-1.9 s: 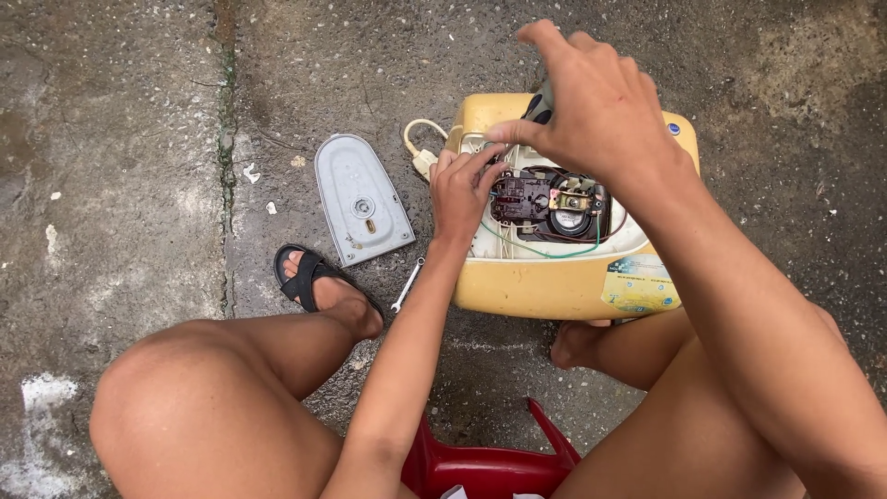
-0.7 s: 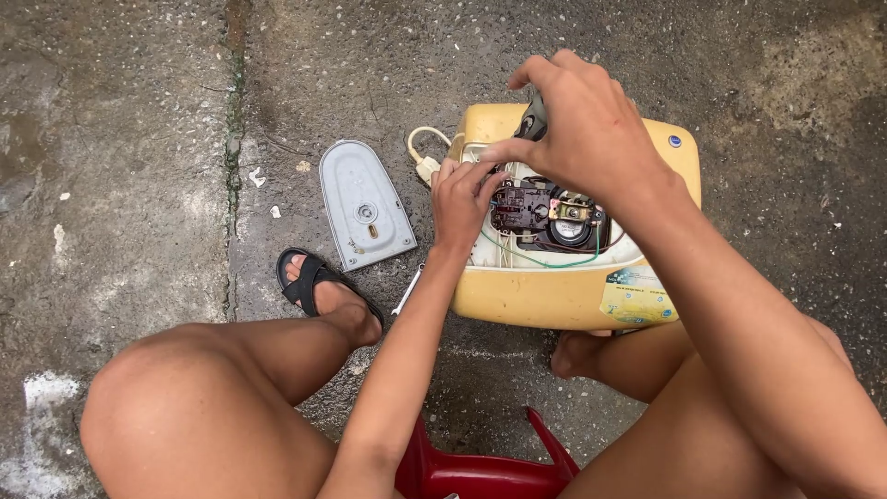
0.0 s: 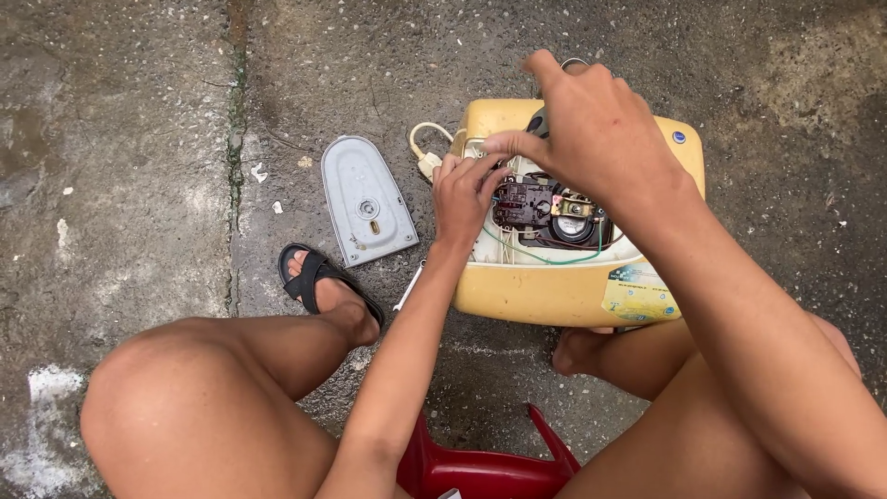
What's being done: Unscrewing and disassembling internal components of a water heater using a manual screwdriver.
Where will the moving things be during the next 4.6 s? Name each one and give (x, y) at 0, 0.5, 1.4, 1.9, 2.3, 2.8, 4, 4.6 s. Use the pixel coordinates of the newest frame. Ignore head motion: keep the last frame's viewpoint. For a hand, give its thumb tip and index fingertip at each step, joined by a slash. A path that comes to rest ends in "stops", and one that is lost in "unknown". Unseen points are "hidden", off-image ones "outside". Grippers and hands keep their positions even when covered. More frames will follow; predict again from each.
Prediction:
grey and black handled screwdriver: (538, 123) (531, 125) (528, 135) (532, 134) (532, 136) (535, 143) (529, 143) (525, 144)
right hand: (483, 149)/(535, 70) (490, 150)/(526, 101) (556, 134)/(513, 107) (581, 134)/(516, 116) (581, 133)/(518, 115) (509, 97)/(576, 96) (504, 101)/(562, 91) (499, 85)/(572, 95)

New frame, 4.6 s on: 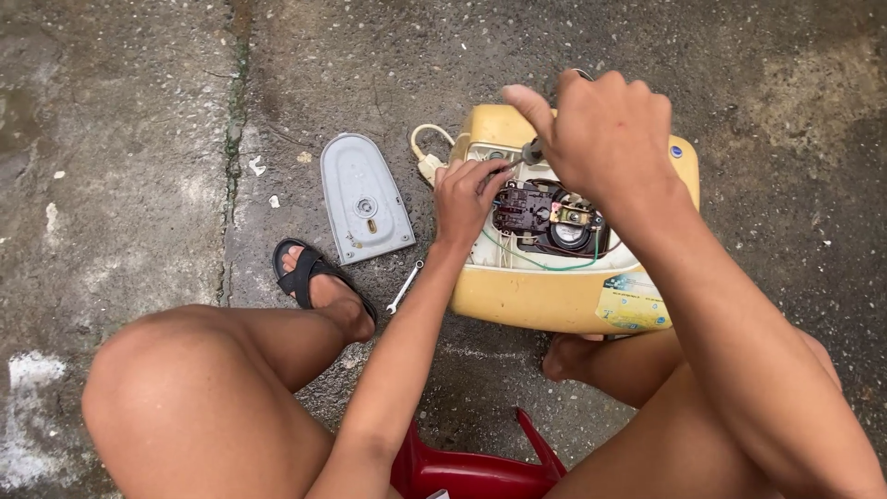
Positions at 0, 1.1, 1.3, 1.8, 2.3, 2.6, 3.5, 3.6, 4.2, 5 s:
grey and black handled screwdriver: (532, 151) (538, 123) (531, 145) (529, 152) (542, 124) (539, 139) (542, 149) (543, 146) (540, 136) (542, 147)
right hand: (510, 92)/(580, 105) (494, 126)/(536, 66) (527, 96)/(561, 92) (496, 109)/(541, 67) (495, 139)/(537, 94) (542, 88)/(576, 54) (510, 120)/(570, 54) (525, 102)/(588, 75) (547, 157)/(539, 75) (513, 124)/(568, 49)

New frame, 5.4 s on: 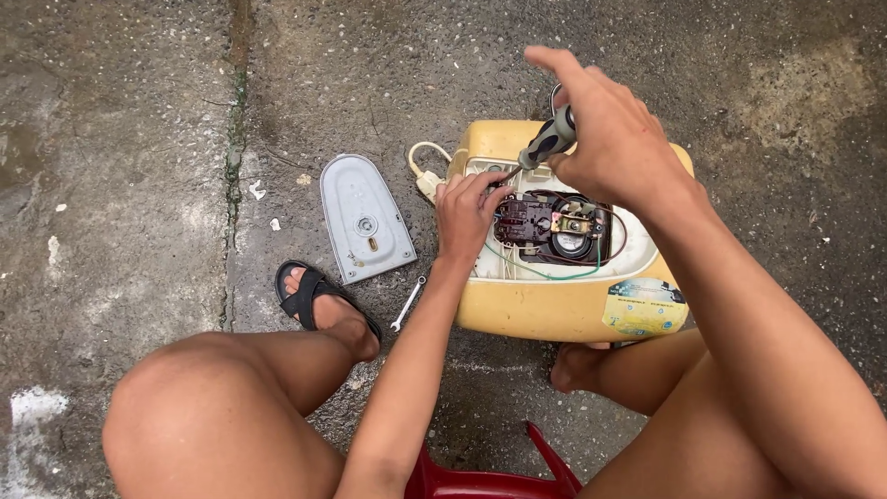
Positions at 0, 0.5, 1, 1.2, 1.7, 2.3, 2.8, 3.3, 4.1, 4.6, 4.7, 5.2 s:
grey and black handled screwdriver: (536, 151) (535, 159) (534, 171) (537, 170) (543, 157) (544, 141) (527, 161) (527, 151) (533, 138) (529, 151) (528, 150) (534, 142)
right hand: (562, 166)/(529, 55) (543, 164)/(517, 61) (527, 164)/(557, 135) (535, 169)/(561, 146) (551, 176)/(554, 130) (506, 159)/(533, 120) (497, 119)/(561, 107) (499, 114)/(559, 98) (506, 152)/(521, 87) (559, 157)/(526, 93) (528, 163)/(522, 97) (492, 151)/(523, 88)

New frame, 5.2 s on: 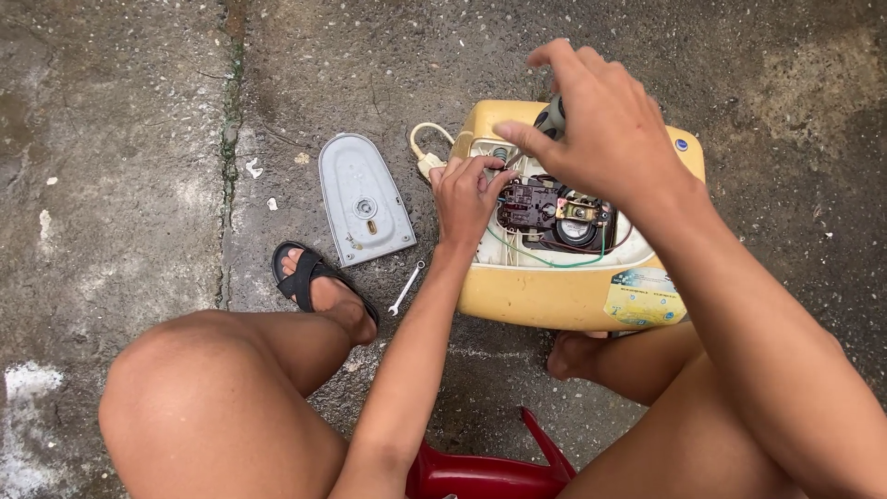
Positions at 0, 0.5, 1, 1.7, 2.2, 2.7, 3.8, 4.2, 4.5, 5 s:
grey and black handled screwdriver: (545, 123) (549, 114) (535, 131) stops
left hand: (518, 176)/(502, 165) (518, 176)/(502, 166) (520, 177)/(502, 166) (517, 178)/(501, 167) (519, 177)/(502, 167) (519, 175)/(502, 167) (466, 156)/(458, 155) (446, 155)/(461, 160) (453, 156)/(461, 162) (459, 155)/(462, 163)
right hand: (500, 132)/(535, 66) (510, 121)/(544, 49) (547, 148)/(529, 80) (499, 115)/(579, 72) (513, 95)/(570, 77) (512, 92)/(577, 84) (524, 98)/outside (549, 122)/(551, 50) (524, 97)/(575, 67) (510, 113)/(573, 70)

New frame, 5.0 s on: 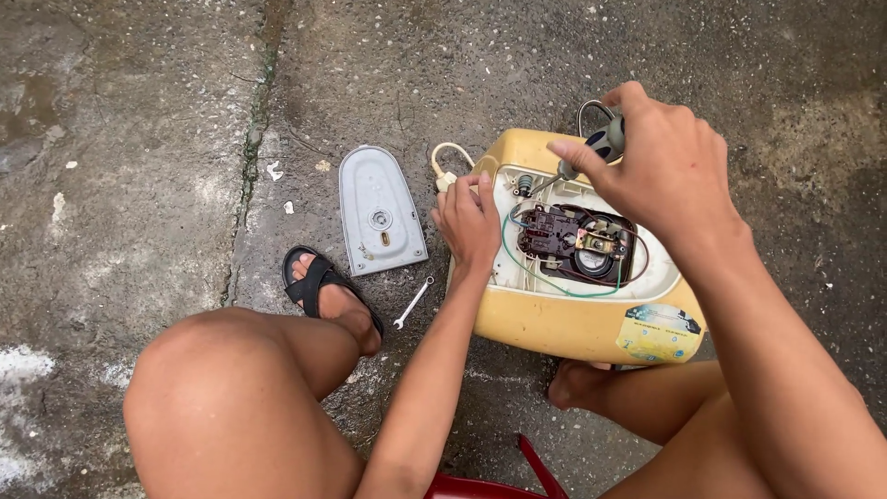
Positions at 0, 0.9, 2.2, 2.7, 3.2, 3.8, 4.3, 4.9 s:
grey and black handled screwdriver: (572, 166) (577, 170) (580, 169) (573, 162) (571, 168) (611, 175) (645, 191) (655, 178)
left hand: (486, 178)/(486, 185) (533, 197)/(526, 186) (520, 209)/(518, 194) (517, 194)/(523, 196) (531, 197)/(522, 194) (533, 205)/(527, 193) (597, 221)/(588, 208) (595, 195)/(590, 189)
right hand: (550, 143)/(611, 108) (584, 153)/(601, 117) (599, 172)/(580, 136) (583, 170)/(568, 130) (579, 155)/(600, 129) (617, 166)/(623, 137) (655, 180)/(669, 159) (669, 162)/(693, 140)

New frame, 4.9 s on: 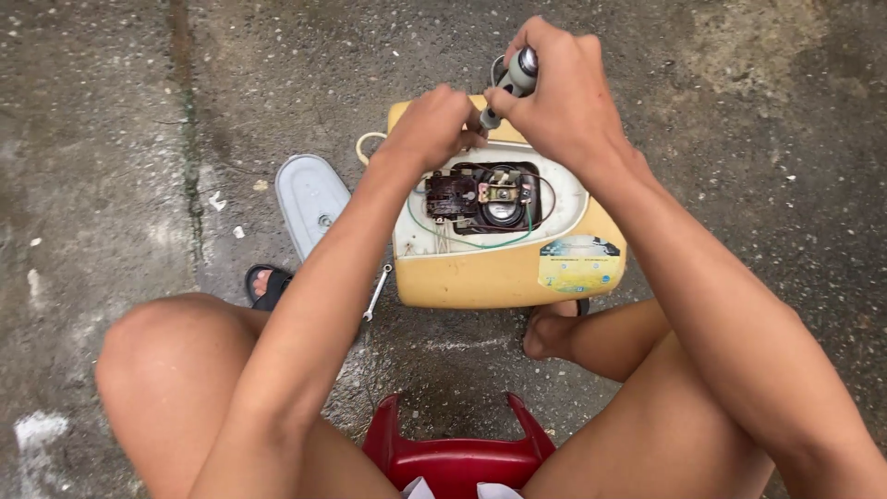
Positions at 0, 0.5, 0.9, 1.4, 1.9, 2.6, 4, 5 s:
grey and black handled screwdriver: (492, 114) (437, 121) (429, 122) (417, 124) (415, 118) (414, 110) (425, 111) (415, 122)
left hand: (478, 145)/(472, 140) (430, 154)/(418, 152) (428, 159)/(413, 157) (409, 147)/(411, 132) (405, 145)/(395, 144) (414, 155)/(404, 155) (425, 166)/(413, 165) (431, 166)/(424, 166)
right hand: (499, 95)/(512, 68) (440, 111)/(444, 87) (420, 132)/(424, 103) (411, 138)/(413, 105) (411, 132)/(413, 104) (375, 116)/(427, 93) (411, 131)/(377, 46) (412, 129)/(396, 58)

